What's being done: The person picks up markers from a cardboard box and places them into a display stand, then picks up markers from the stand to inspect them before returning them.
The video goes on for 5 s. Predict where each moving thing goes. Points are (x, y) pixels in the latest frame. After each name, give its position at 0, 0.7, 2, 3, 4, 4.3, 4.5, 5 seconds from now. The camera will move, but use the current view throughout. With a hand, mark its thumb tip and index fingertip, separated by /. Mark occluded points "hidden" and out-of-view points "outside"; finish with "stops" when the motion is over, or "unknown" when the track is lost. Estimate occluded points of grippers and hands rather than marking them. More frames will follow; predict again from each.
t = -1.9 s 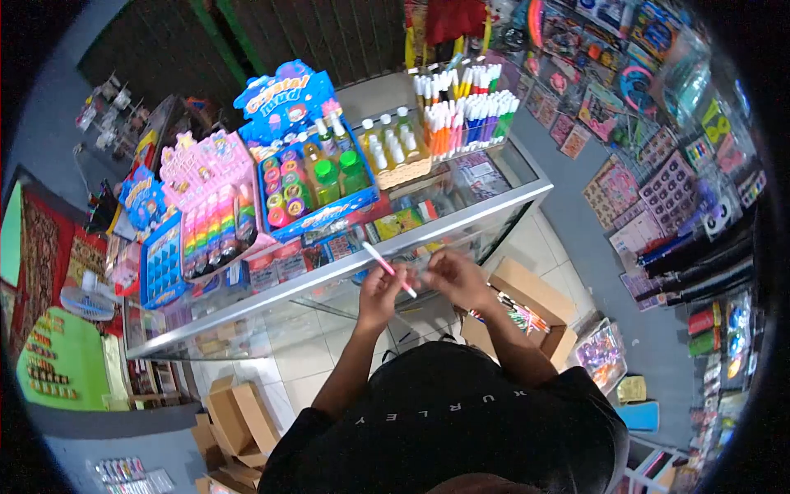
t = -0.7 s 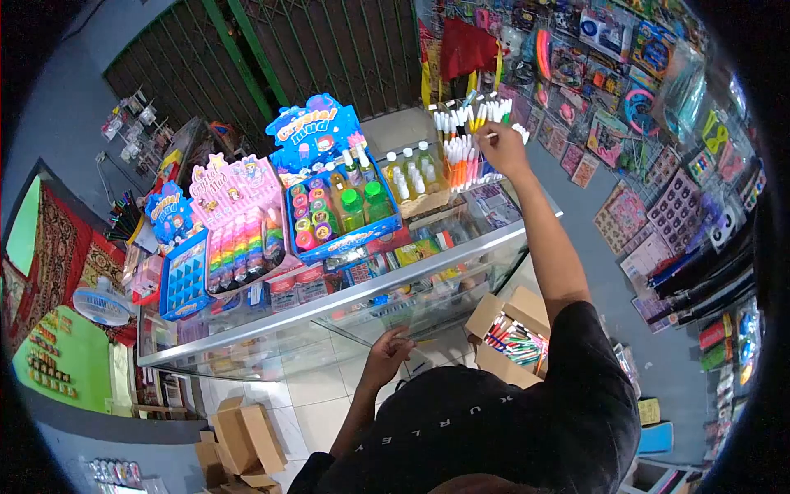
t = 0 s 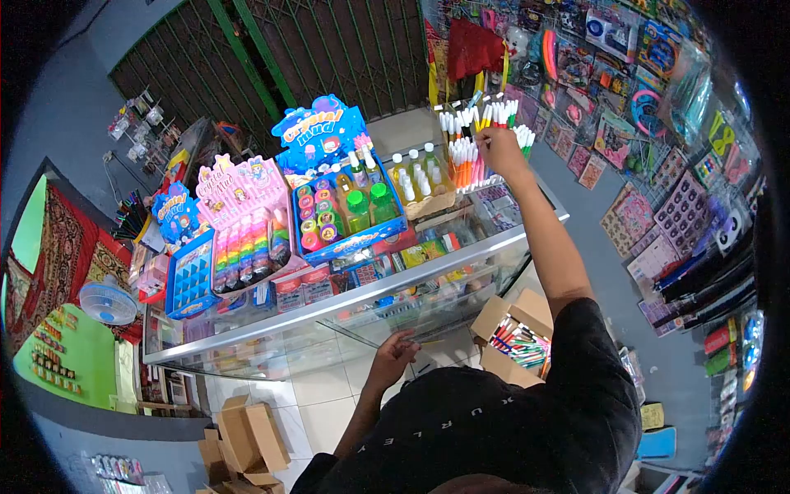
left hand: (417, 348)/(414, 332) (417, 350)/(415, 336) (487, 338)/(489, 328) (480, 360)/(475, 355) (469, 366)/(465, 362) unknown
right hand: (482, 140)/(479, 136) (481, 139)/(473, 129) (529, 370)/(527, 374) (511, 352)/(510, 341) (534, 362)/(534, 363) (530, 364)/(532, 363) (532, 361)/(535, 363) (533, 352)/(534, 360)

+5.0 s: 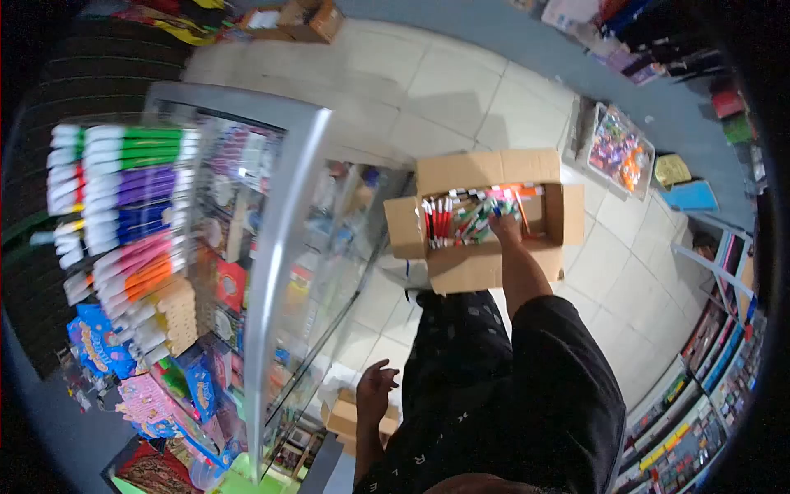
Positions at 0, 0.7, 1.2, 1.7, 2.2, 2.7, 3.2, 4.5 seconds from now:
blue marker with white cap: (496, 211) (476, 216) (265, 475) (276, 474) (273, 468) (293, 439) (190, 360) (47, 326)
blue marker with white cap: hidden hidden (259, 471) (271, 472) (261, 467) (246, 449) (220, 428) (219, 430)
green marker with white cap: hidden (462, 216) (244, 462) (257, 470) (258, 468) (242, 450) (219, 431) (219, 433)
left hand: (391, 373)/(388, 362) (324, 405)/(318, 388) (252, 477)/(247, 460) (248, 477)/(258, 466) (242, 468)/(251, 456) (232, 447)/(241, 441) (205, 428)/(213, 420) (206, 430)/(213, 423)
right hand: (491, 215)/(500, 219) (461, 229)/(459, 222) (269, 475)/(243, 458) (264, 478)/(278, 466) (274, 476)/(297, 472) (305, 450)/(288, 431) (230, 385)/(204, 353) (22, 321)/(18, 308)

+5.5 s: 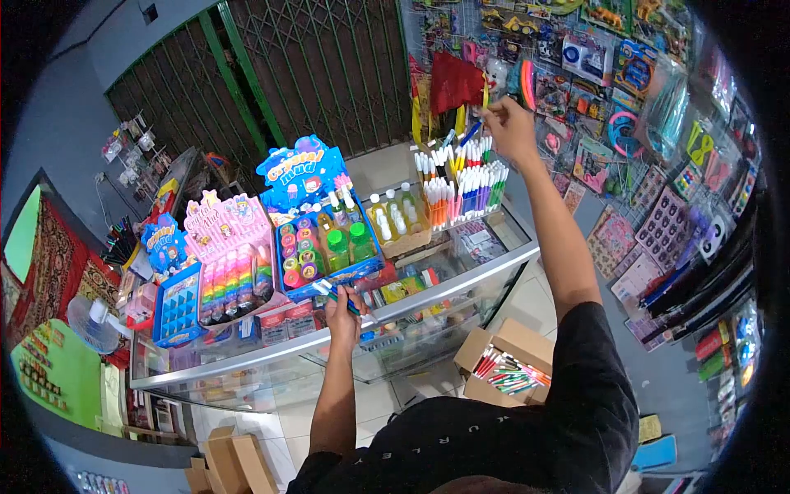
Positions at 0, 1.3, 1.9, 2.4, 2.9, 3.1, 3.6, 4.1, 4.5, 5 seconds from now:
blue marker with white cap: (472, 131) (493, 149) (473, 173) (474, 179) (470, 178) (469, 178) (478, 156) (475, 150) (458, 154) hidden
left hand: (338, 287)/(350, 292) (339, 288)/(351, 291) (340, 288)/(352, 291) (340, 288)/(351, 291) (341, 288)/(352, 291) (341, 287)/(352, 291) (341, 286)/(353, 291) (340, 286)/(352, 291) (339, 287)/(351, 290) (330, 286)/(354, 274)
right hand: (485, 111)/(491, 112) (515, 130)/(521, 128) (487, 156)/(493, 157) (480, 157)/(486, 158) (482, 161)/(485, 159) (482, 158)/(485, 158) (501, 143)/(504, 141) (491, 134)/(494, 129) (472, 137)/(473, 131) (379, 313)/(378, 301)

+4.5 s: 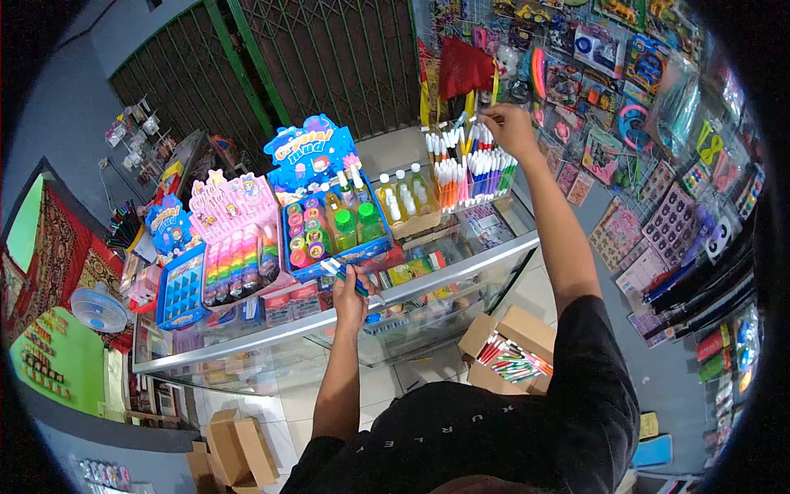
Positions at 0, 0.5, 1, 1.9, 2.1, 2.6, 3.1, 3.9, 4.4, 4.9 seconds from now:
blue marker with white cap: (354, 280) (352, 276) (408, 254) (477, 130) hidden hidden hidden hidden hidden hidden
green marker with white cap: (348, 282) (344, 278) (354, 284) (353, 286) (353, 280) (392, 290) (489, 224) (509, 148) hidden hidden
left hand: (347, 267)/(359, 271) (338, 265)/(362, 254) (342, 270)/(369, 268) (343, 272)/(367, 273) (343, 269)/(368, 264) (397, 281)/(410, 266) (388, 272)/(389, 258) (383, 277)/(383, 274) (393, 284)/(390, 278) (443, 280)/(442, 276)
right hand: (485, 119)/(486, 114) (387, 294)/(386, 282) (435, 244)/(435, 244) (476, 110)/(480, 112) (451, 167)/(448, 164) (408, 314)/(406, 302) (480, 245)/(505, 204) (518, 129)/(521, 126) (495, 338)/(495, 337) (526, 389)/(527, 388)

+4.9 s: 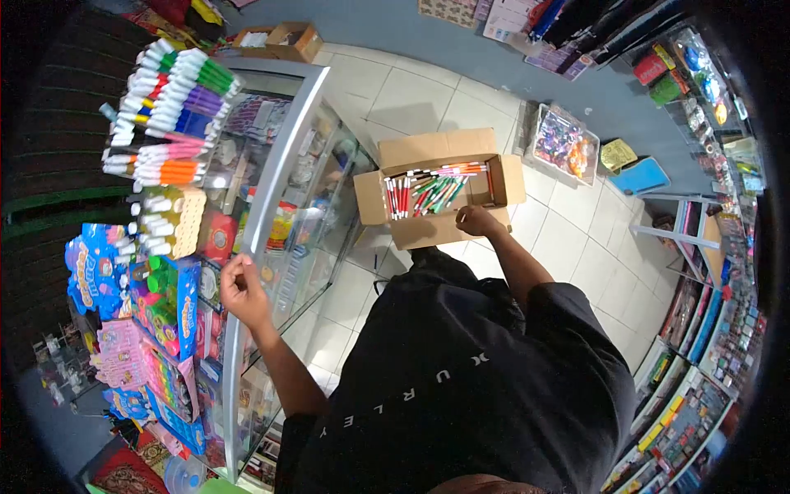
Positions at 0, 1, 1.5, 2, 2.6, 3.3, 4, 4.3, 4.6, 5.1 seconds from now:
red marker with white cap: hidden hidden (407, 197) (479, 180) (479, 182) (379, 202) (227, 302) (221, 301) (234, 275) (120, 84)
orange marker with white cap: hidden hidden hidden hidden hidden (381, 194) (214, 310) (224, 306) (211, 309) (185, 315)
orange marker with white cap: hidden hidden hidden hidden hidden (378, 196) (209, 312) (222, 310) (207, 312) (182, 319)
left hand: (246, 262)/(243, 258) (243, 254)/(239, 262) (238, 262)/(236, 269) (241, 255)/(238, 263) (242, 260)/(237, 264) (247, 266)/(242, 265) (232, 326)/(250, 309) (243, 326)/(254, 308) (226, 326)/(236, 306) (196, 320)/(204, 302)
right hand: (458, 225)/(459, 222) (398, 187)/(406, 190) (401, 188)/(409, 183) (465, 170)/(464, 165) (464, 177)/(464, 180) (368, 206)/(377, 203) (208, 302)/(203, 295) (213, 301)/(209, 295) (226, 261)/(218, 223) (116, 65)/(119, 38)

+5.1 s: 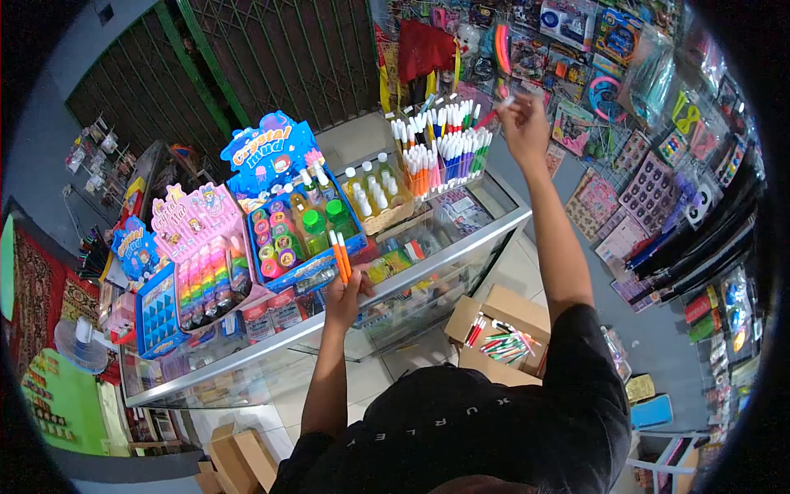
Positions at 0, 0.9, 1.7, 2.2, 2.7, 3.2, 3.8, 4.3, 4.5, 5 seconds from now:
red marker with white cap: (490, 115) (464, 114) hidden hidden hidden hidden hidden hidden hidden hidden
orange marker with white cap: (344, 259) (335, 267) (408, 232) (455, 153) (431, 122) (407, 133) hidden hidden hidden hidden
orange marker with white cap: (338, 259) (328, 267) (352, 270) (350, 270) (347, 270) (338, 268) (374, 260) (418, 104) (410, 120) (411, 131)
left hand: (355, 271)/(366, 268) (348, 275)/(359, 268) (367, 286)/(378, 279) (362, 284)/(377, 280) (361, 282)/(376, 278) (353, 281)/(371, 276) (349, 293)/(377, 291) stops
right hand: (502, 106)/(514, 98) (474, 117)/(469, 107) (410, 223)/(397, 219) (468, 173)/(471, 163) (438, 106)/(442, 105) (404, 116)/(412, 102) (373, 252)/(361, 242) (409, 102)/(419, 108) (408, 106)/(418, 108) (415, 121)/(413, 118)

